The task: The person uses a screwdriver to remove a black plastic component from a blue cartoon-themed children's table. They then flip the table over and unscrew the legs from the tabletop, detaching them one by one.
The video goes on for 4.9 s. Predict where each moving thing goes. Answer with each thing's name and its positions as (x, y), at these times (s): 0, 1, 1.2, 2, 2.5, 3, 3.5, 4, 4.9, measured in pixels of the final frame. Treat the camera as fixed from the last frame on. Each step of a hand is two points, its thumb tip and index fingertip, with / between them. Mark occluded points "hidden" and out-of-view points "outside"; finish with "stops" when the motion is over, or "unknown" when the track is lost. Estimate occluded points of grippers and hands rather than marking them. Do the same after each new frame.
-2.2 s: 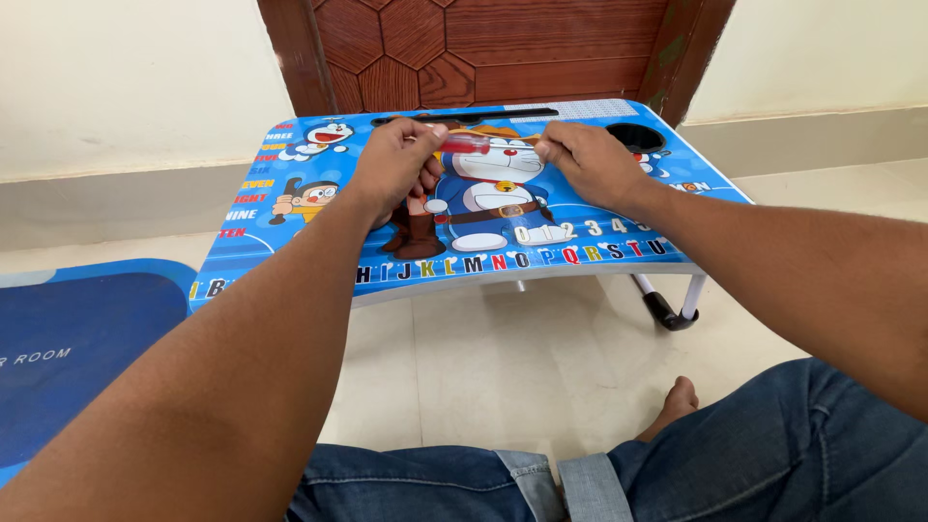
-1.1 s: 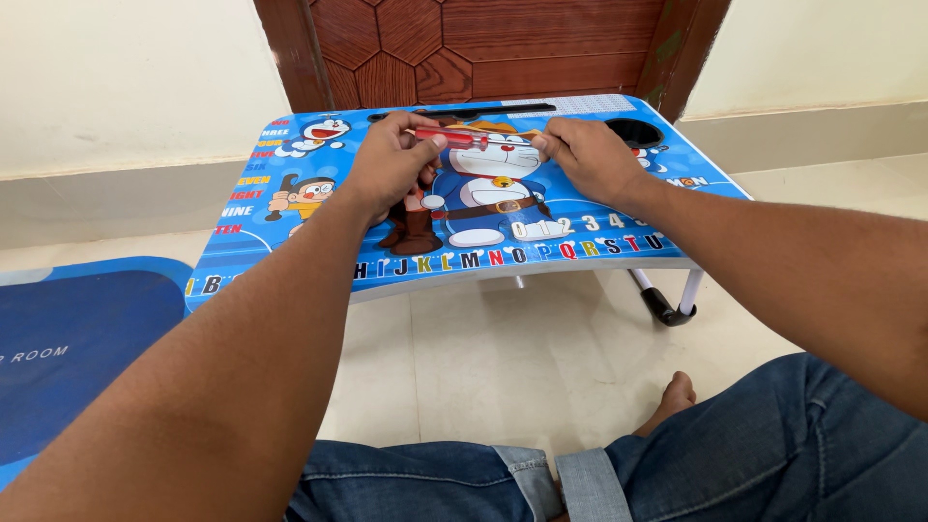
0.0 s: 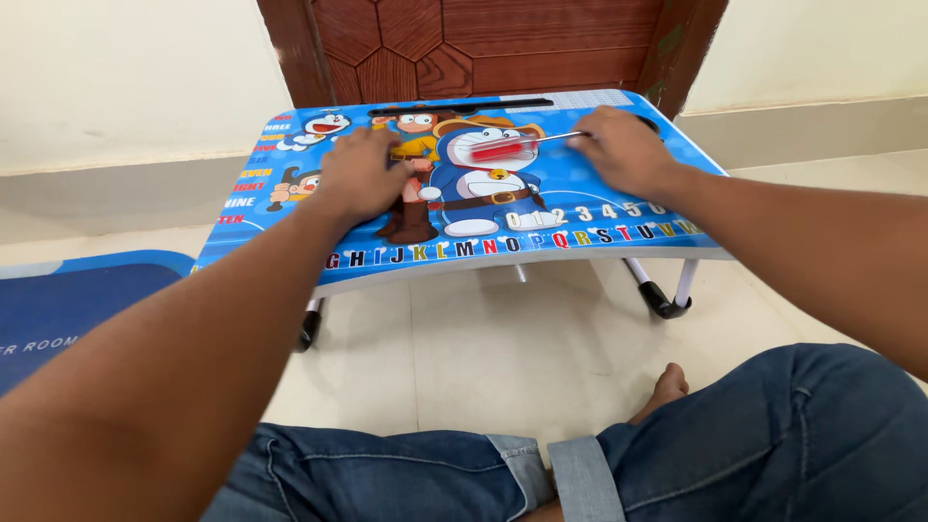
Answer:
red-handled screwdriver: (528, 144) (571, 153) (575, 155) (541, 135) (564, 148) (498, 181) (490, 173) (502, 171) (502, 167)
blue cartoon children's table: (467, 188) (464, 234) stops
long black plastic strip: (461, 106) (461, 106) (461, 106) (461, 106) (461, 106) (461, 106) (461, 106) (461, 106) (472, 140)
left hand: (416, 168)/(393, 146) (260, 214)/(194, 213) (257, 223)/(190, 221) (397, 194)/(376, 148) (458, 154)/(449, 153) (461, 160)/(445, 157) (455, 153)/(440, 150) (453, 151)/(437, 152) (450, 134)/(438, 136)
right hand: (571, 141)/(575, 139) (618, 159)/(615, 172) (619, 162)/(619, 172) (585, 135)/(593, 118) (597, 109)/(590, 106) (518, 146)/(521, 144) (504, 198)/(485, 161) (518, 190)/(509, 169) (516, 183)/(505, 161)

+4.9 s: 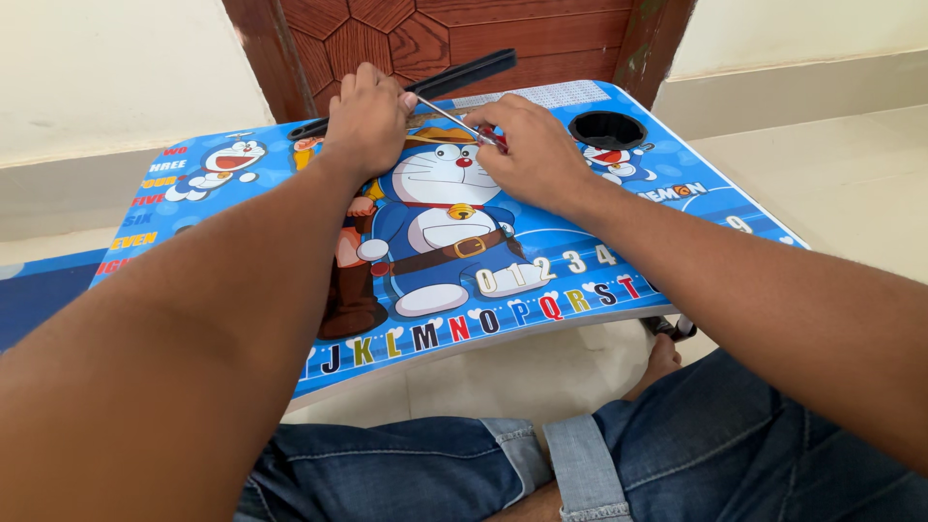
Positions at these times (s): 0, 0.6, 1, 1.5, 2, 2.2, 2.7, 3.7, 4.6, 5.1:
red-handled screwdriver: (470, 132) (471, 128) (473, 129) (471, 130) (450, 136) (455, 107) (480, 107) (482, 79) (484, 80) (489, 107)
long black plastic strip: (418, 91) (416, 83) (410, 87) (398, 87) (383, 60) (394, 86) (409, 107) (402, 75) (397, 74) (379, 45)
left hand: (411, 98)/(399, 101) (402, 110)/(403, 96) (400, 111)/(383, 64) (345, 119)/(346, 104) (337, 110)/(344, 90) (350, 126)/(333, 106) (348, 132)/(344, 118) (333, 121)/(319, 105) (334, 109)/(312, 101) (325, 81)/(308, 88)
right hand: (486, 150)/(473, 125) (487, 147)/(476, 123) (487, 145)/(475, 123) (487, 144)/(473, 124) (483, 152)/(454, 129) (485, 132)/(456, 99) (506, 141)/(493, 107) (520, 132)/(502, 86) (515, 135)/(502, 82) (501, 136)/(508, 107)

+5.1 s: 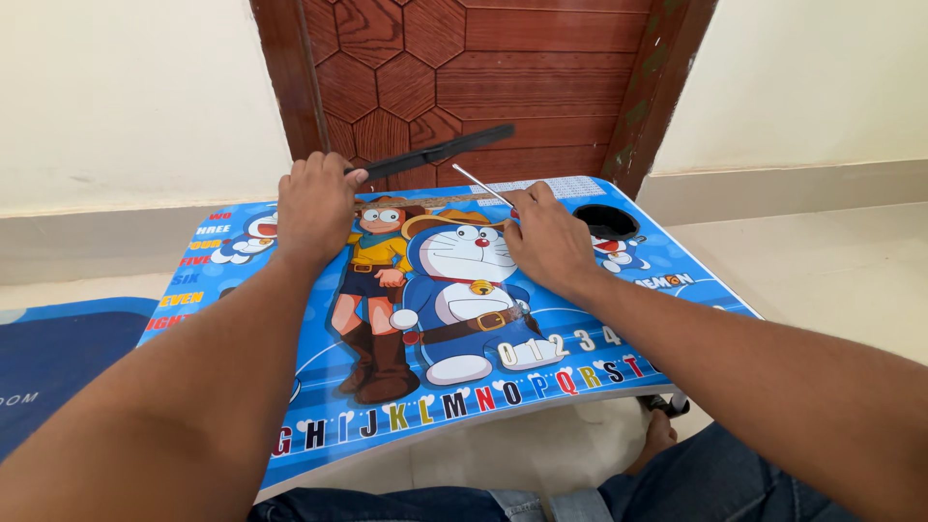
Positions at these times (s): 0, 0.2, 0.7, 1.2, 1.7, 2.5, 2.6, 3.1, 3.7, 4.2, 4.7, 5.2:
red-handled screwdriver: (500, 200) (499, 199) (495, 209) (549, 216) (724, 238) (710, 263) (698, 254) (703, 233) (726, 232) (711, 252) (708, 257) (703, 259)
long black plastic strip: (420, 157) (429, 166) (439, 207) (473, 225) (705, 228) (787, 391) stops
left hand: (362, 170)/(345, 174) (361, 172)/(350, 183) (373, 188)/(365, 209) (369, 190)/(359, 210) (388, 225)/(368, 204) (392, 224)/(372, 204) (393, 222)/(374, 204) (561, 240)/(557, 224) (637, 229)/(621, 245) (639, 224)/(618, 242) (632, 236)/(621, 233) (628, 245)/(621, 237)
right hand: (510, 225)/(517, 200) (502, 217)/(517, 206) (505, 226)/(509, 200) (549, 232)/(551, 214) (703, 258)/(717, 265) (713, 278)/(715, 287) (709, 267)/(705, 271) (713, 248)/(705, 233) (736, 244)/(723, 230) (720, 258)/(706, 249) (705, 270)/(699, 253) (706, 273)/(693, 257)

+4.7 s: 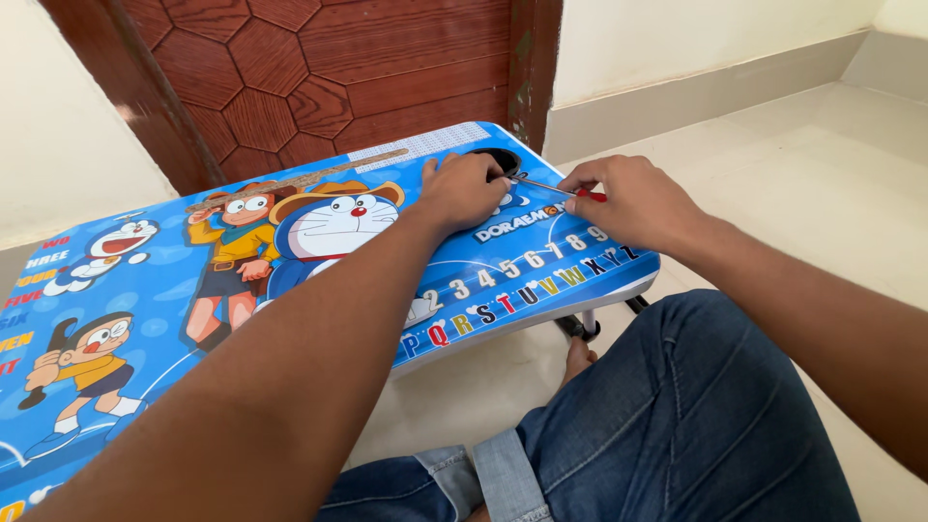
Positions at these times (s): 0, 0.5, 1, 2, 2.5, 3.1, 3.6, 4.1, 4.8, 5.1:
red-handled screwdriver: (573, 193) (567, 196) (565, 194) (562, 201) (562, 197) (553, 182) (547, 183) (547, 188) (529, 195) (529, 201)
left hand: (506, 184)/(500, 183) (505, 194)/(502, 187) (506, 189)/(499, 181) (508, 191)/(500, 184) (485, 185)/(480, 145) (481, 194)/(484, 178) (485, 196)/(484, 179) (485, 195)/(476, 159) (478, 190)/(464, 165) (476, 191)/(460, 162)
right hand: (570, 207)/(566, 190) (570, 210)/(561, 196) (567, 206)/(561, 189) (564, 214)/(558, 196) (566, 214)/(558, 193) (563, 191)/(550, 183) (559, 196)/(540, 184) (555, 190)/(534, 186) (544, 207)/(528, 190) (534, 214)/(521, 194)

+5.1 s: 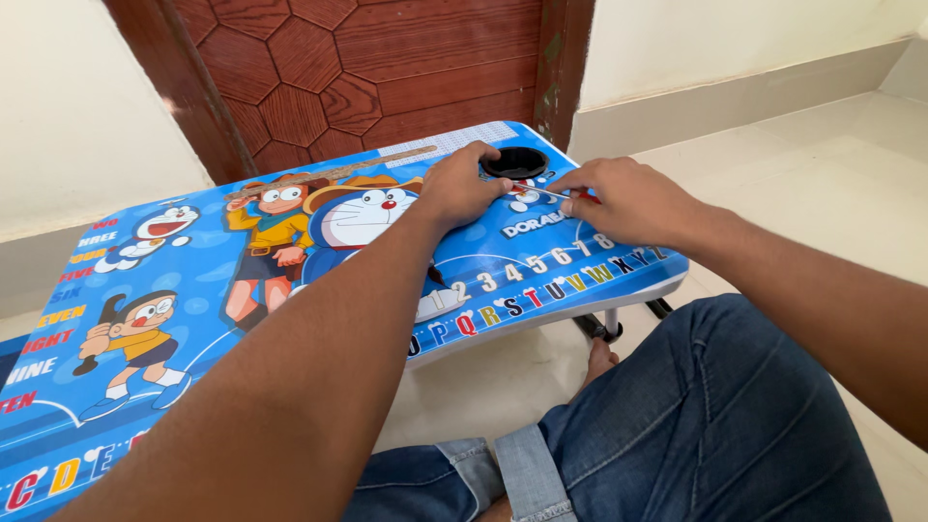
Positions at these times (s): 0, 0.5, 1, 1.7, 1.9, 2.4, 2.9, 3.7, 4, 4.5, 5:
red-handled screwdriver: (563, 196) (528, 197) (554, 209) (545, 211) (559, 210) (589, 177) (559, 145) (580, 124) (584, 126) stops
left hand: (509, 185)/(493, 156) (503, 183)/(487, 151) (506, 185)/(487, 152) (503, 182)/(492, 157) (505, 183)/(493, 155) (526, 181)/(517, 168) (527, 181)/(514, 166) (553, 170)/(500, 135) (557, 166)/(506, 124) (554, 165)/(504, 120) (554, 167)/(518, 133)
right hand: (568, 209)/(555, 189) (528, 192)/(525, 197) (533, 185)/(521, 197) (527, 186)/(516, 189) (538, 183)/(522, 187) (598, 186)/(577, 172) (571, 163)/(553, 140) (582, 138)/(579, 111) stops

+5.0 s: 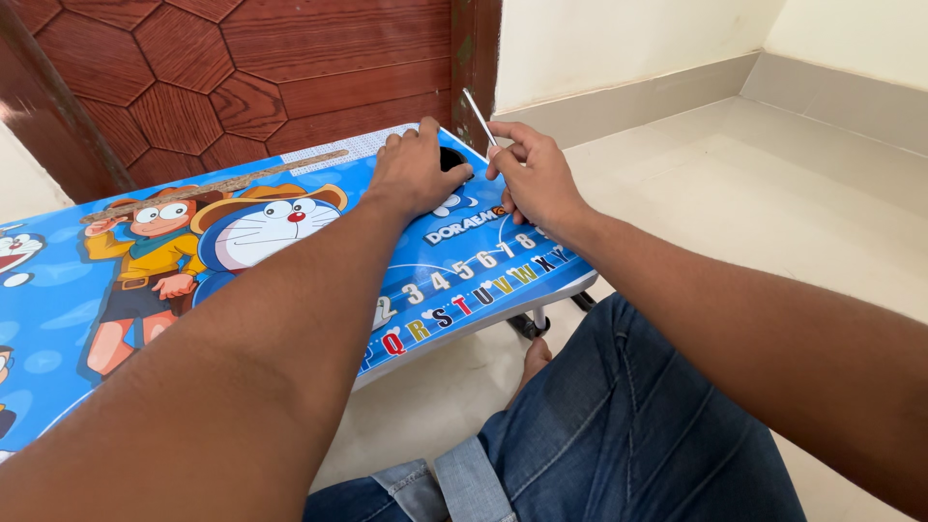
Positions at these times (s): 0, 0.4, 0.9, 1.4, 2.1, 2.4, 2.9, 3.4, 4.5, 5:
left hand: (470, 175)/(433, 140) (470, 174)/(434, 141) (470, 171)/(437, 137) (470, 178)/(428, 132) (466, 173)/(431, 132) (468, 169)/(432, 134) (473, 177)/(435, 125) (470, 172)/(434, 122) (477, 172)/(450, 128) (477, 174)/(443, 111)

